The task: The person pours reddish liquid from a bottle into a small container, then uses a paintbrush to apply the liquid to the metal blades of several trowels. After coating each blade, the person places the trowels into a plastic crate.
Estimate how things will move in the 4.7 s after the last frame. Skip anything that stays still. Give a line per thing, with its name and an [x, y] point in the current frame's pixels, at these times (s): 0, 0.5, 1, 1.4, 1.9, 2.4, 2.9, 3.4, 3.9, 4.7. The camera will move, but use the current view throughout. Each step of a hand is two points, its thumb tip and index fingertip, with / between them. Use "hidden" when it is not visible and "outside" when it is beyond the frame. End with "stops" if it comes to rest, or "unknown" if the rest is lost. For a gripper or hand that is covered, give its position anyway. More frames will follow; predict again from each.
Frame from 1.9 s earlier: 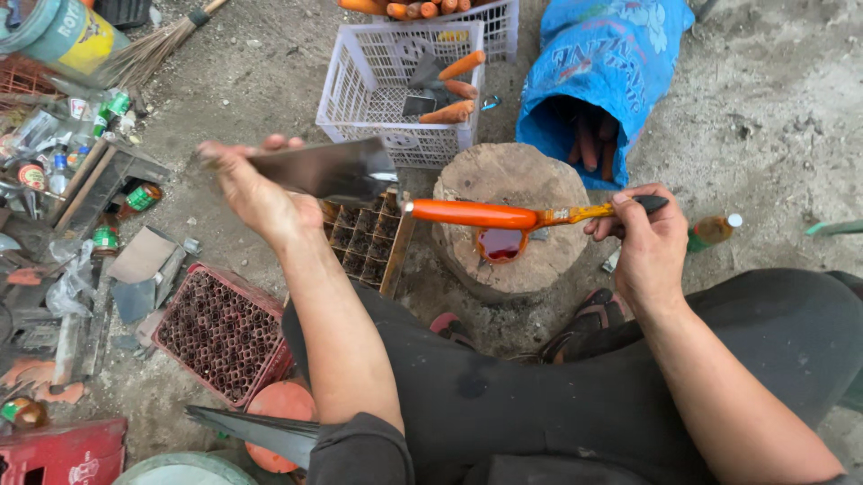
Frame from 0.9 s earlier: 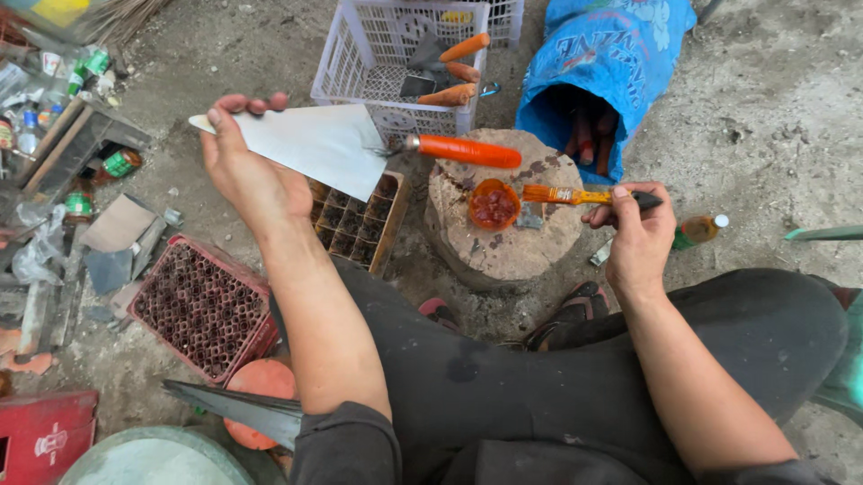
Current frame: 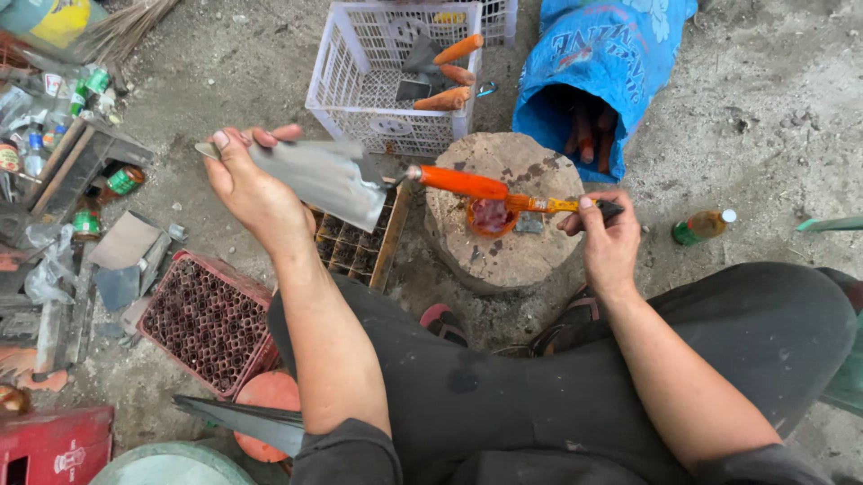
yellow-handled paintbrush: [558, 205] [555, 209] [551, 211] [550, 204] [531, 209] [536, 210] [553, 210] [550, 201] [591, 197] [621, 204]
pointed trowel with red-orange handle: [357, 182] [375, 188] [410, 200] [423, 193] [392, 206] [361, 202] [344, 201] [343, 208] [286, 199] [248, 147]
left hand: [215, 138]/[238, 136] [260, 128]/[288, 134] [340, 121]/[337, 124] [364, 127]/[356, 133] [298, 142]/[309, 148] [242, 161]/[272, 165] [192, 164]/[235, 166] [204, 165]/[243, 174] [96, 198]/[143, 190] [185, 111]/[194, 120]
right hand: [585, 202]/[587, 201] [579, 207]/[579, 206] [576, 211]/[576, 209] [581, 202]/[581, 199] [561, 204]/[563, 204] [566, 206]/[566, 206] [582, 204]/[582, 205] [587, 199]/[587, 196] [625, 197]/[629, 197] [660, 215]/[651, 216]

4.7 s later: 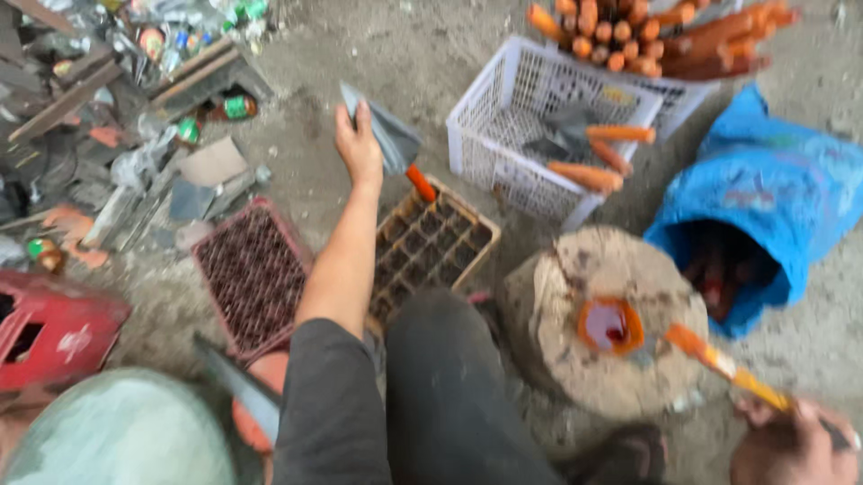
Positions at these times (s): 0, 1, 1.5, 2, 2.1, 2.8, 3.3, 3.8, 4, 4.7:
yellow-handled paintbrush: [750, 385] [721, 359] [721, 361] [729, 359] [721, 358] [714, 346] [706, 339] [691, 334] [693, 332] [753, 266]
pointed trowel with red-orange handle: [394, 148] [442, 137] stops
pointed trowel with orange wooden handle: [547, 166] [547, 166] [547, 166] [547, 166] [547, 166] [547, 166] [547, 166] [563, 183] [562, 180] [818, 179]
left hand: [360, 97]/[361, 106] [400, 121]/[385, 118] [412, 112]/[400, 108] [524, 136]/[509, 145] [524, 154]/[510, 156] [525, 182]/[510, 198] [566, 158]/[549, 169] [551, 184]/[546, 181] [563, 179]/[558, 182] [706, 207]/[703, 193]
right hand: [796, 424]/[784, 419] [769, 389]/[760, 390] [766, 390]/[755, 390] [780, 390]/[764, 390] [773, 385]/[760, 384] [764, 370]/[752, 365] [746, 367]/[741, 358] [730, 358]/[724, 348] [731, 355]/[726, 347] [746, 280]/[736, 276]

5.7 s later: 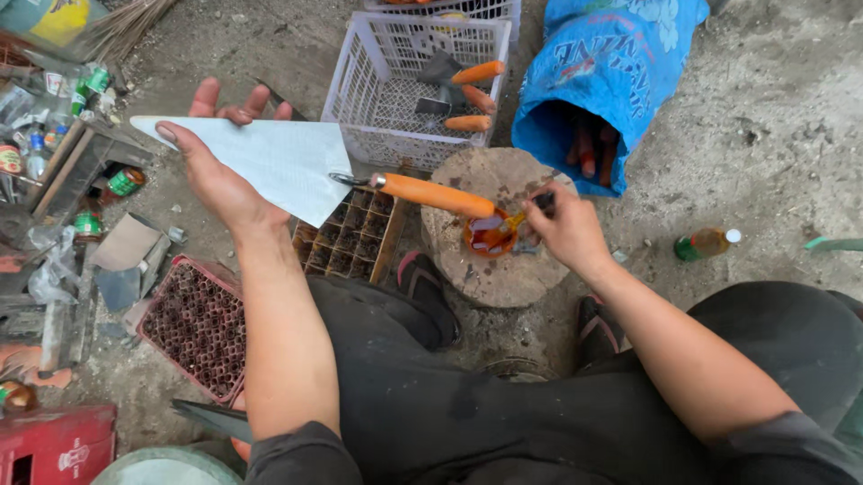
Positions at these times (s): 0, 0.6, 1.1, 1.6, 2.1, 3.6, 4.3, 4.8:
yellow-handled paintbrush: [519, 220] [597, 210] [532, 212] [532, 207] [529, 207] [536, 214] [501, 215] [556, 214]
pointed trowel with orange wooden handle: [317, 175] [367, 211] [392, 226] [389, 222] [389, 221] [368, 236] [375, 240] [355, 236]
left hand: [160, 131]/[212, 84] [241, 173]/[273, 144] [263, 185]/[295, 152] [257, 187]/[294, 154] [253, 186]/[290, 155] [237, 198]/[274, 197] [244, 200]/[279, 203] [208, 216]/[243, 213]
right hand: [525, 205]/[532, 204] [635, 197]/[636, 199] [579, 198]/[576, 201] [580, 197]/[577, 198] [573, 195]/[571, 196] [577, 211]/[580, 209] [540, 222]/[543, 216] [588, 213]/[593, 211]

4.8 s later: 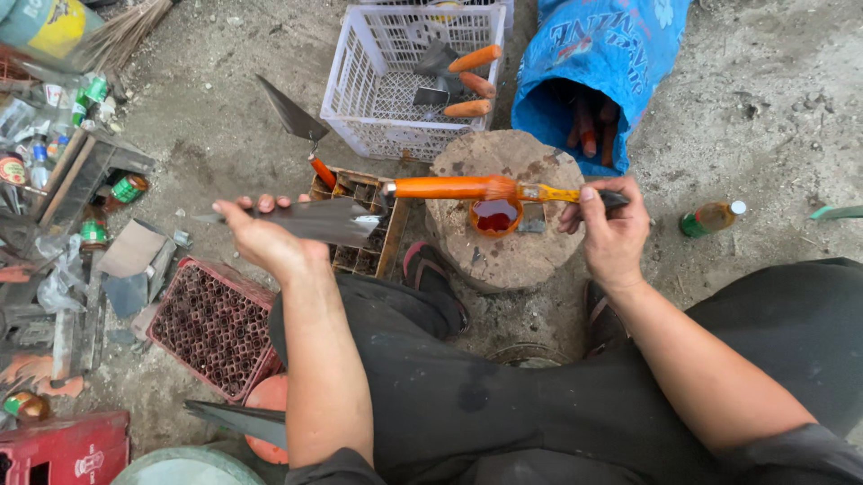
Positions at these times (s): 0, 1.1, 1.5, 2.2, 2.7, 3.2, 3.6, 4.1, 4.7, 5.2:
yellow-handled paintbrush: [556, 194] [564, 197] [566, 183] [522, 201] [559, 210] [523, 213] [560, 183] [525, 204] [543, 195] [562, 211]
pointed trowel with orange wooden handle: [357, 216] [348, 193] [355, 184] [388, 189] [369, 195] [334, 217] [343, 210] [387, 207] [387, 205] [357, 202]
left hand: [212, 210]/[246, 207] [197, 193]/[222, 185] [189, 182]/[239, 187] [211, 175]/[271, 174] [179, 196]/[242, 190] [148, 224]/[216, 209] [150, 207]/[233, 197] [190, 177]/[277, 179] [193, 167]/[279, 175] [150, 184]/[235, 183]
right hand: [587, 191]/[591, 190] [591, 191]/[594, 190] [615, 172]/[616, 171] [564, 190]/[566, 189] [593, 198]/[597, 198] [530, 202]/[540, 198] [594, 169]/[598, 170] [564, 178]/[567, 181] [578, 167]/[581, 170] [599, 190]/[605, 193]

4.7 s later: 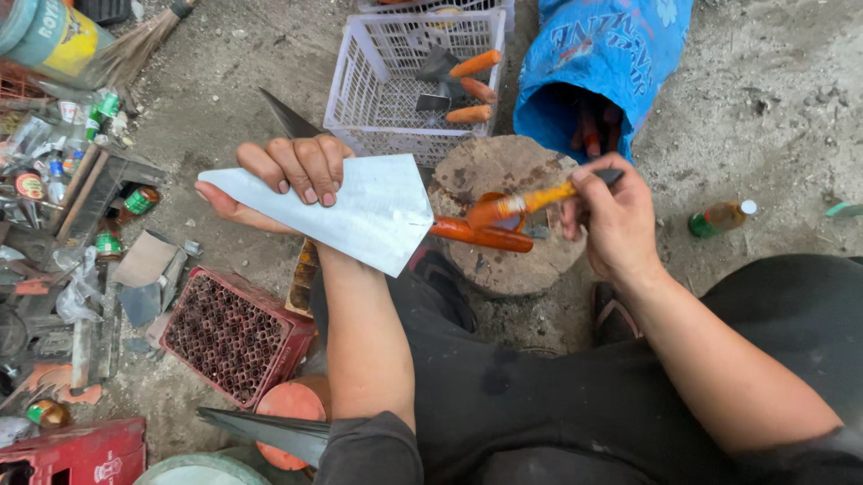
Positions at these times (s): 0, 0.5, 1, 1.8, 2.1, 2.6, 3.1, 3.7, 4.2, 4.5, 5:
yellow-handled paintbrush: [542, 198] [564, 212] [557, 213] [580, 189] [596, 170] [602, 160] [566, 161] [540, 202] [577, 180] [598, 162] [603, 154]
pointed trowel with orange wooden handle: [384, 214] [355, 213] [346, 215] [354, 173] [364, 151] [381, 177] [386, 192] [404, 198] [393, 193] [318, 201] [241, 187]
left hand: [191, 187]/[275, 191] [151, 205]/[233, 200] [143, 221]/[220, 210] [156, 201]/[218, 183] [188, 148]/[230, 120] [236, 133]/[271, 136] [239, 148]/[268, 162] [260, 208]/[283, 211] [258, 213]/[274, 212] [165, 232]/[187, 233] [141, 155]/[163, 142]
right hand: [576, 169]/[579, 172] [600, 190]/[606, 193] [579, 197]/[581, 202] [614, 173]/[617, 177] [629, 152]/[632, 157] [649, 140]/[651, 143] [602, 161]/[613, 160] [544, 214]/[559, 209] [581, 201]/[601, 198] [607, 176]/[625, 172] [624, 173]/[637, 173]

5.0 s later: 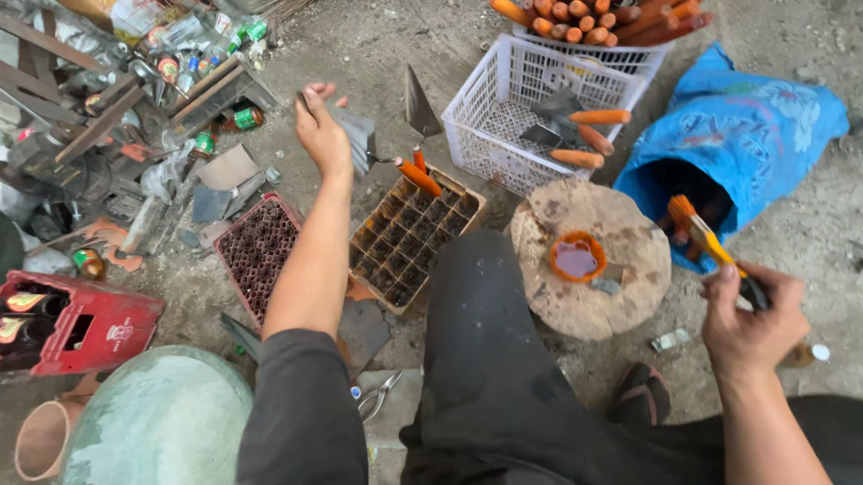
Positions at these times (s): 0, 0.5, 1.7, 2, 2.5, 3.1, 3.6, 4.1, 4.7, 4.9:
yellow-handled paintbrush: [715, 249] [720, 262] [683, 247] [708, 252] [708, 244] [762, 197] [738, 219] [686, 212] [613, 259] [617, 256]
pointed trowel with orange wooden handle: [365, 148] [367, 133] [398, 126] stops
pointed trowel with pale orange handle: [546, 144] [546, 144] [546, 144] [546, 144] [530, 148] [624, 55] [668, 140] [531, 225] [440, 199] [438, 198]
left hand: [306, 90]/[324, 87] [339, 88]/[347, 88] [499, 107]/[501, 99] [550, 108]/[546, 127] [523, 121]/[523, 129] [559, 76]/[563, 81] [590, 147]/[599, 123] [435, 126]/[440, 139] [333, 144]/[339, 163] [330, 140]/[342, 163]
right hand: [730, 275]/[743, 279] [737, 291]/[752, 290] [703, 260]/[714, 260] [730, 268]/[739, 266] [745, 259]/[746, 258] [774, 221]/[782, 198] [743, 227]/[739, 214] [646, 252]/[676, 220] [622, 249]/[628, 250] [634, 248]/[639, 251]

